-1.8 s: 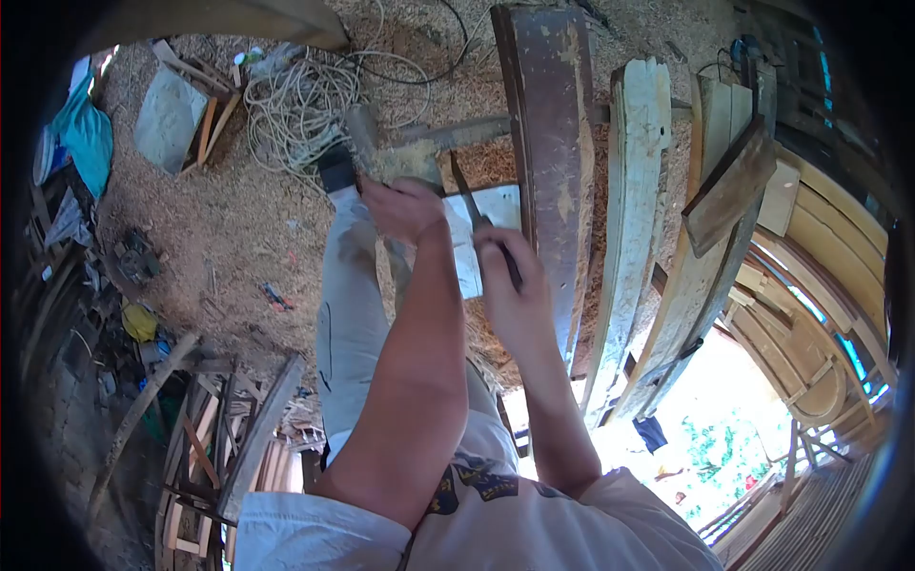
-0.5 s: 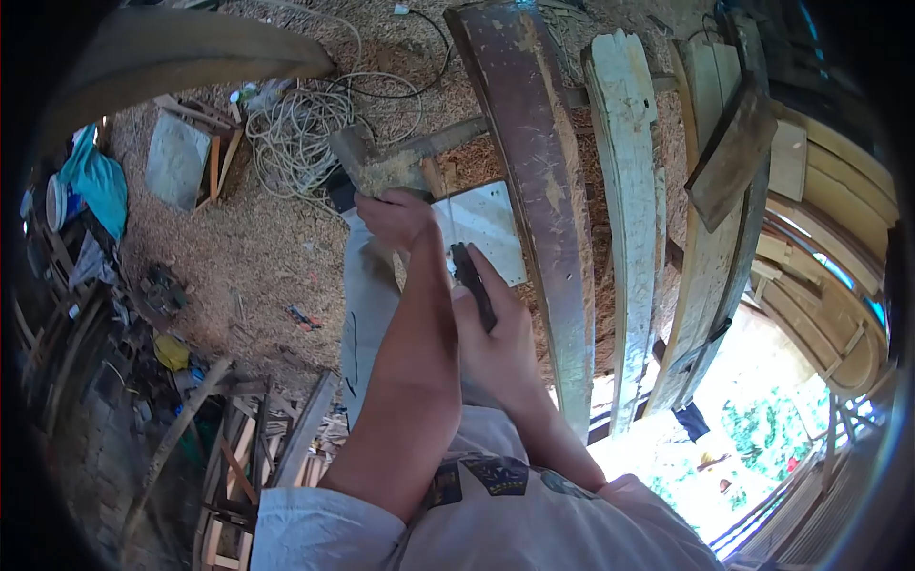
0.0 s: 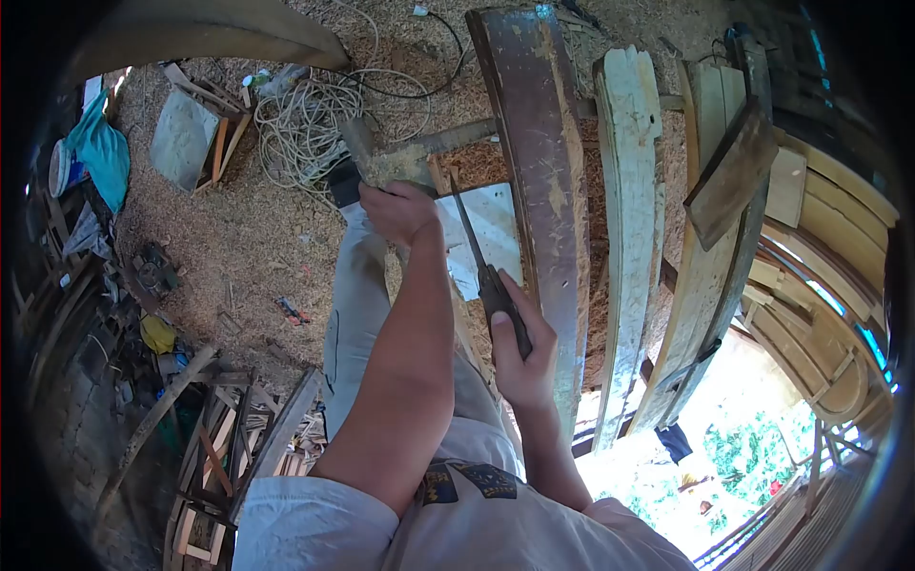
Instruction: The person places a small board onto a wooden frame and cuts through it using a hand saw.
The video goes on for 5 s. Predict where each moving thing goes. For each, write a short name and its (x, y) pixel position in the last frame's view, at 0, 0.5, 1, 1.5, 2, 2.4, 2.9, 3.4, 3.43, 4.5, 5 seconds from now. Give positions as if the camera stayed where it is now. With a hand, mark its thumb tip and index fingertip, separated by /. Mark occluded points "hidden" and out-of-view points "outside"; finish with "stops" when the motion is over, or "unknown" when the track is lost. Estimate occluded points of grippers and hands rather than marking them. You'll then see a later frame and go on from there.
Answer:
hand saw with dark handle: (483, 268) (507, 280) (496, 259) (490, 263) (519, 280) (517, 281) (511, 286) (514, 289) (513, 291) (527, 329) (483, 292)
small white board: (478, 236) (474, 239) (468, 240) (469, 242) (469, 246) (466, 250) (464, 253) (464, 256) (465, 258) (465, 253) (462, 251)
left hand: (386, 179)/(362, 179) (384, 178)/(363, 178) (383, 176)/(365, 180) (384, 175)/(371, 183) (385, 168)/(360, 176) (396, 158)/(355, 150) (389, 161)/(355, 151) (419, 157)/(380, 139) (414, 157)/(375, 140) (379, 159)/(344, 161) (390, 150)/(346, 163)
right hand: (497, 311)/(505, 269) (498, 339)/(493, 330) (482, 310)/(483, 299) (470, 305)/(472, 290) (459, 307)/(469, 293) (455, 302)/(468, 294) (447, 303)/(459, 296) (456, 315)/(467, 299) (461, 319)/(471, 302) (521, 359)/(537, 364) (484, 338)/(509, 329)

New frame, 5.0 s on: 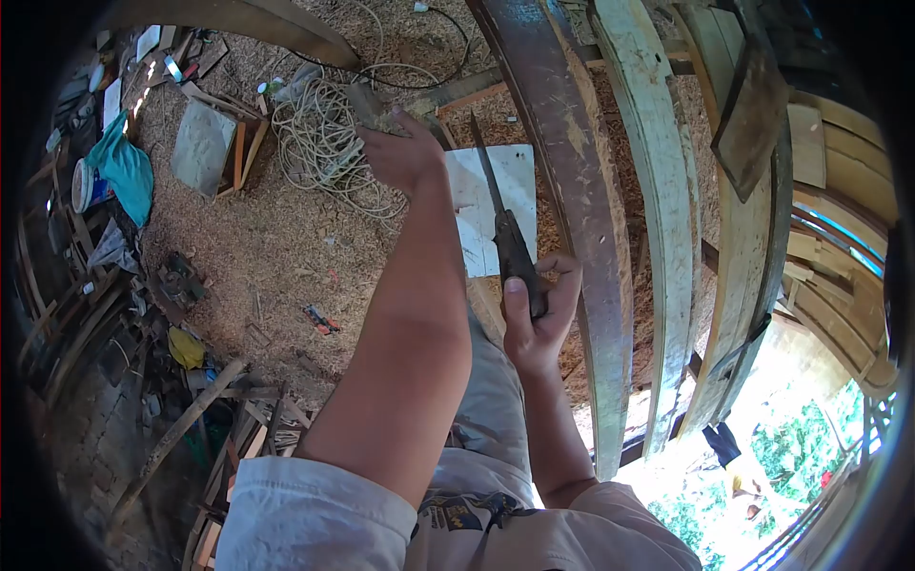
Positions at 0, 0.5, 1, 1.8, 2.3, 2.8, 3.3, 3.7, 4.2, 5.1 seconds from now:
hand saw with dark handle: (503, 218) (494, 210) (494, 189) (491, 191) (484, 166) (491, 190) (478, 156) (482, 144) (478, 147) (479, 154)
right hand: (510, 275)/(540, 264) (497, 266)/(517, 235) (508, 240)/(506, 205) (515, 247)/(512, 203) (498, 206)/(500, 178) (511, 247)/(513, 206) (491, 190)/(494, 166) (499, 171)/(485, 161) (499, 172)/(484, 164) (495, 183)/(485, 175)

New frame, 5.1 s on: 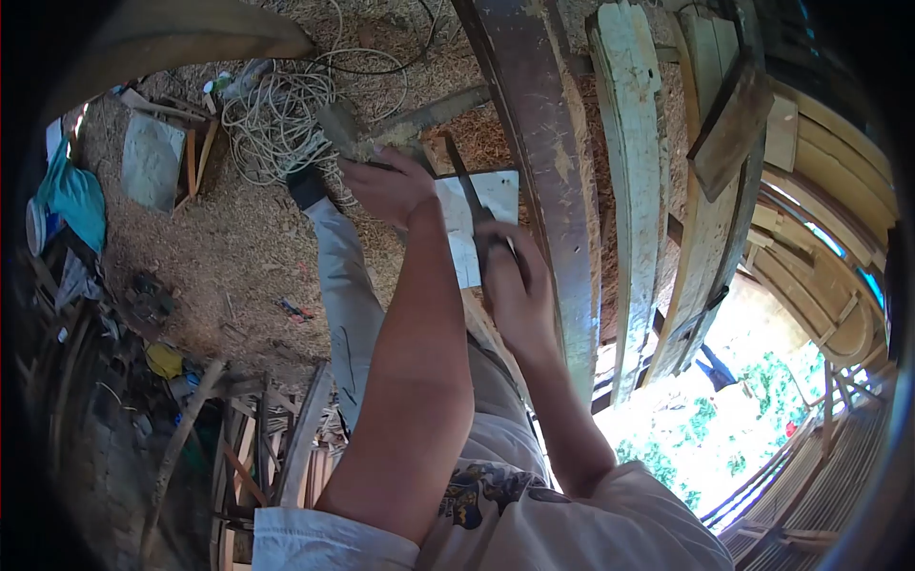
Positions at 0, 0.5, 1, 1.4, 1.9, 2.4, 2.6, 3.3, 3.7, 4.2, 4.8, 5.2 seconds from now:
hand saw with dark handle: (478, 208) (471, 201) (475, 206) (486, 236) (475, 212) (476, 217) (477, 218) (470, 213) (465, 237) (484, 244) (475, 213) (480, 238)
right hand: (495, 243)/(483, 228) (490, 240)/(478, 223) (495, 235)/(481, 214) (503, 274)/(487, 250) (489, 243)/(481, 211) (487, 263)/(480, 227) (494, 265)/(484, 230) (485, 247)/(485, 208) (483, 288)/(485, 240) (493, 296)/(497, 254) (481, 264)/(480, 228) (489, 294)/(493, 251)

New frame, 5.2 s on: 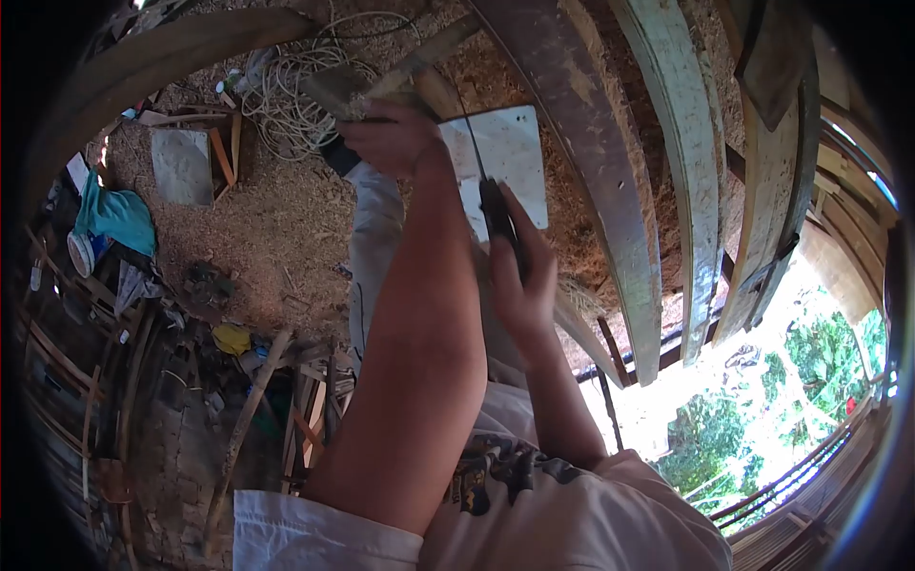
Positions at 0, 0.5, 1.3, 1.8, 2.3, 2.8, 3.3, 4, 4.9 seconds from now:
hand saw with dark handle: (485, 178) (460, 175) (483, 178) (480, 162) (488, 193) (478, 162) (489, 197) (493, 218) (474, 156)
right hand: (501, 241)/(504, 192) (489, 241)/(491, 192) (500, 241)/(505, 189) (500, 223)/(502, 177) (507, 252)/(513, 201) (494, 212)/(500, 170) (507, 251)/(508, 207) (510, 263)/(519, 217) (487, 205)/(492, 164)

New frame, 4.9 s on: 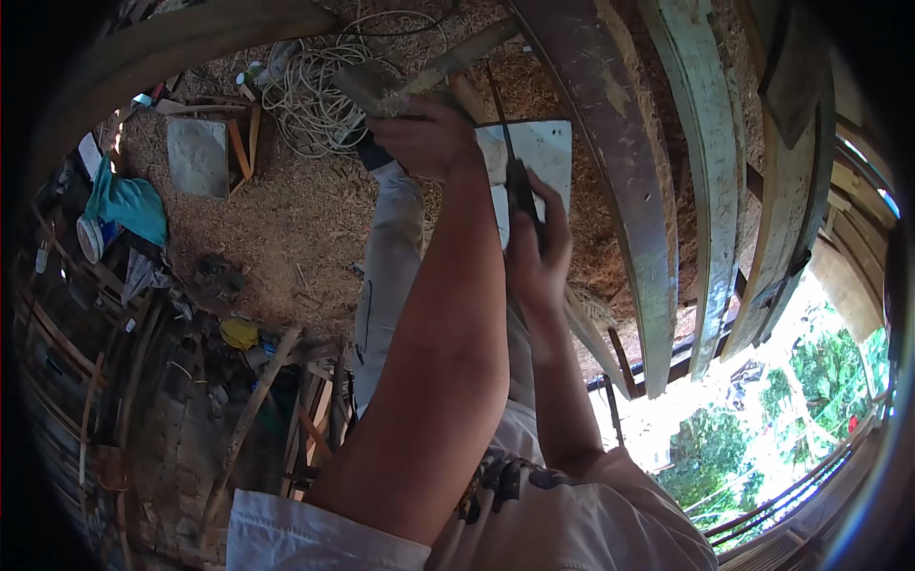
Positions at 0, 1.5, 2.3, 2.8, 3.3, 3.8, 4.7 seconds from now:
hand saw with dark handle: (512, 161) (511, 155) (514, 171) (524, 165) (515, 161) (508, 157) (494, 213)
small white board: (520, 174) (521, 177) (502, 185) (493, 181) stops
left hand: (402, 90)/(365, 118) (409, 87)/(365, 117) (444, 56)/(388, 38) (470, 39)/(451, 40) (484, 49)/(458, 55) (478, 44)/(452, 52) (477, 50)/(446, 54)
right hand: (523, 211)/(528, 170) (511, 194)/(507, 173) (493, 199)/(491, 177) (500, 186)/(499, 168) (485, 196)/(498, 168) (478, 199)/(481, 223) (485, 264)/(467, 285)

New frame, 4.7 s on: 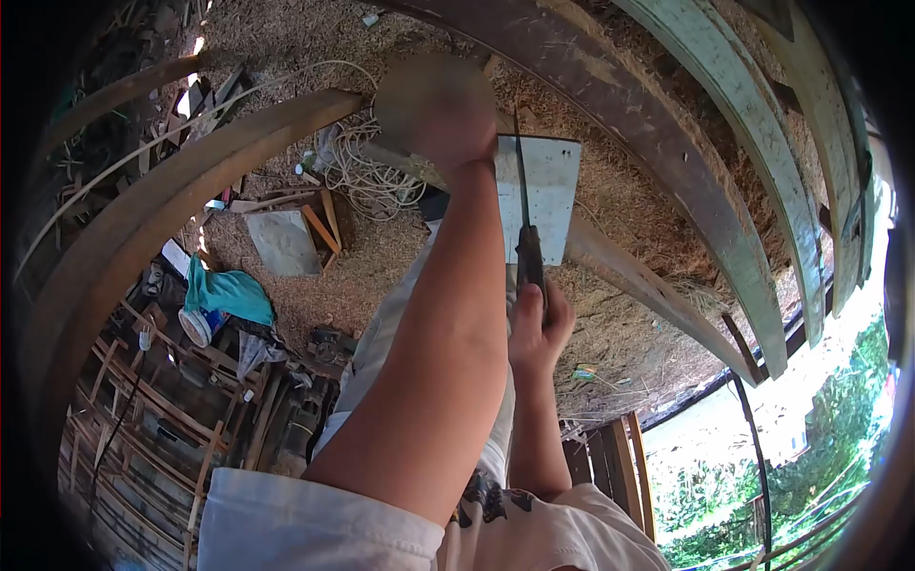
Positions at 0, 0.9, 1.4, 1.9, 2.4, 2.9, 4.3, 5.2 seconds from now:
hand saw with dark handle: (526, 223) (522, 176) (520, 224) (522, 196) (522, 181) (521, 227) (520, 190) (522, 221)
right hand: (530, 272)/(523, 296) (521, 220)/(514, 248) (515, 275)/(511, 297) (525, 240)/(521, 268) (516, 229)/(512, 255) (524, 271)/(516, 295) (517, 234)/(511, 259) (531, 269)/(521, 291)

